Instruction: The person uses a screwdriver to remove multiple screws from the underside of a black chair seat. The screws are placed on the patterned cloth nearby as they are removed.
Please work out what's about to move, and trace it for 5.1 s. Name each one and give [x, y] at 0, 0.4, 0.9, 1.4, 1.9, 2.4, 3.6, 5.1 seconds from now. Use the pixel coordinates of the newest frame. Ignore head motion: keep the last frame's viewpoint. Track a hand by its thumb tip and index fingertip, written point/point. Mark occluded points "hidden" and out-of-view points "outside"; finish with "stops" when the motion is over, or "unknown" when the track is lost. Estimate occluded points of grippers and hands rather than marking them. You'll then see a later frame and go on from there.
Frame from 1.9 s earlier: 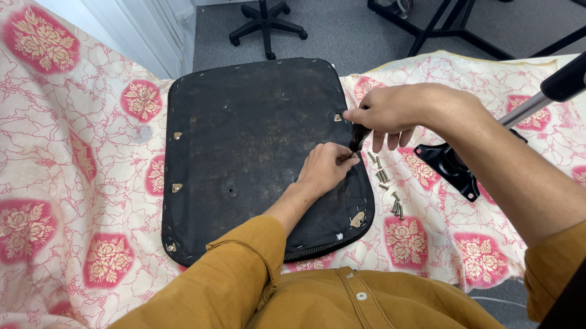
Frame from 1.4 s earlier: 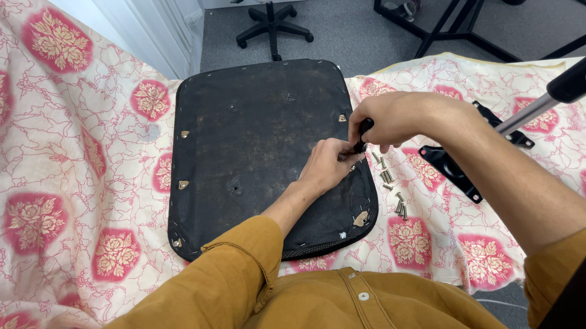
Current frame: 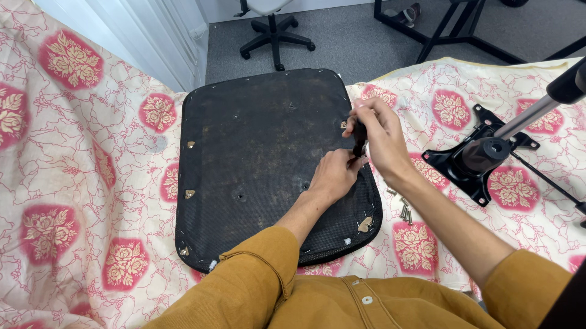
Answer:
black-handled screwdriver: [360, 139] [360, 136] [366, 139] [356, 140] [348, 138] [349, 140] [361, 139] [360, 139]
left hand: [365, 160]/[357, 165] [357, 166]/[359, 162] [362, 163]/[361, 162] [355, 166]/[355, 162] [351, 171]/[349, 175] [352, 172]/[352, 172] [360, 167]/[357, 163] [360, 169]/[356, 164]
right hand: [364, 101]/[356, 119] [372, 105]/[353, 131] [386, 102]/[361, 128] [371, 108]/[348, 117] [362, 110]/[339, 136] [353, 112]/[344, 129] [377, 110]/[352, 126] [374, 115]/[359, 128]

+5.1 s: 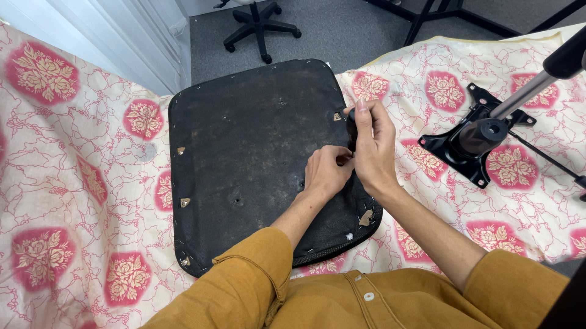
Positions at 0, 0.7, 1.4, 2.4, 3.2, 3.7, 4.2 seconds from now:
right hand: [364, 104]/[350, 119] [371, 104]/[350, 124] [350, 108]/[344, 121] [358, 104]/[349, 111] [374, 100]/[347, 118] stops

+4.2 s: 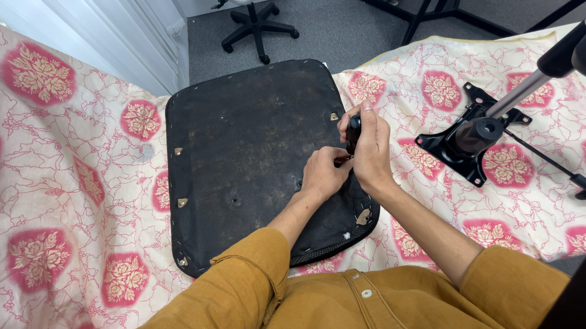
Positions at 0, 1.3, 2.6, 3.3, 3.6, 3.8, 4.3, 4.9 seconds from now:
right hand: [370, 103]/[346, 130] [357, 109]/[345, 127] [363, 99]/[342, 123] [374, 96]/[343, 129] [377, 97]/[343, 130] [372, 99]/[346, 129] [354, 104]/[346, 123] [350, 105]/[338, 131]

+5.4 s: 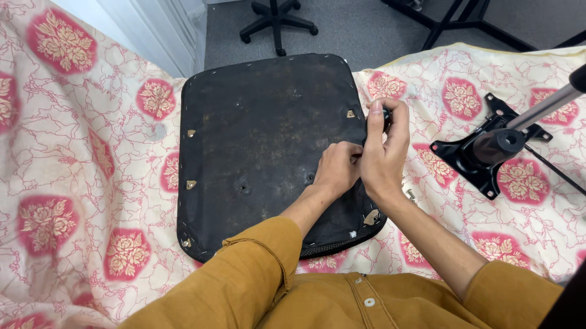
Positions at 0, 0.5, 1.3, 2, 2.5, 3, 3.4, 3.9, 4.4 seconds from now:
black-handled screwdriver: [385, 123] [376, 134] [377, 132] [380, 130] [383, 128] [381, 121] [377, 128] [374, 129] [373, 131]
left hand: [362, 160]/[364, 151] [366, 159]/[366, 152] [372, 155]/[367, 155] [369, 153]/[365, 150] [371, 154]/[367, 152] [372, 149]/[369, 147] [373, 151]/[366, 149] [369, 152]/[363, 152] [367, 156]/[360, 154]
right hand: [379, 106]/[374, 107] [392, 113]/[386, 111] [398, 107]/[377, 105] [402, 103]/[376, 111] [407, 99]/[375, 109] [401, 96]/[379, 98] [395, 102]/[382, 110] [393, 105]/[364, 110] [394, 103]/[367, 116]

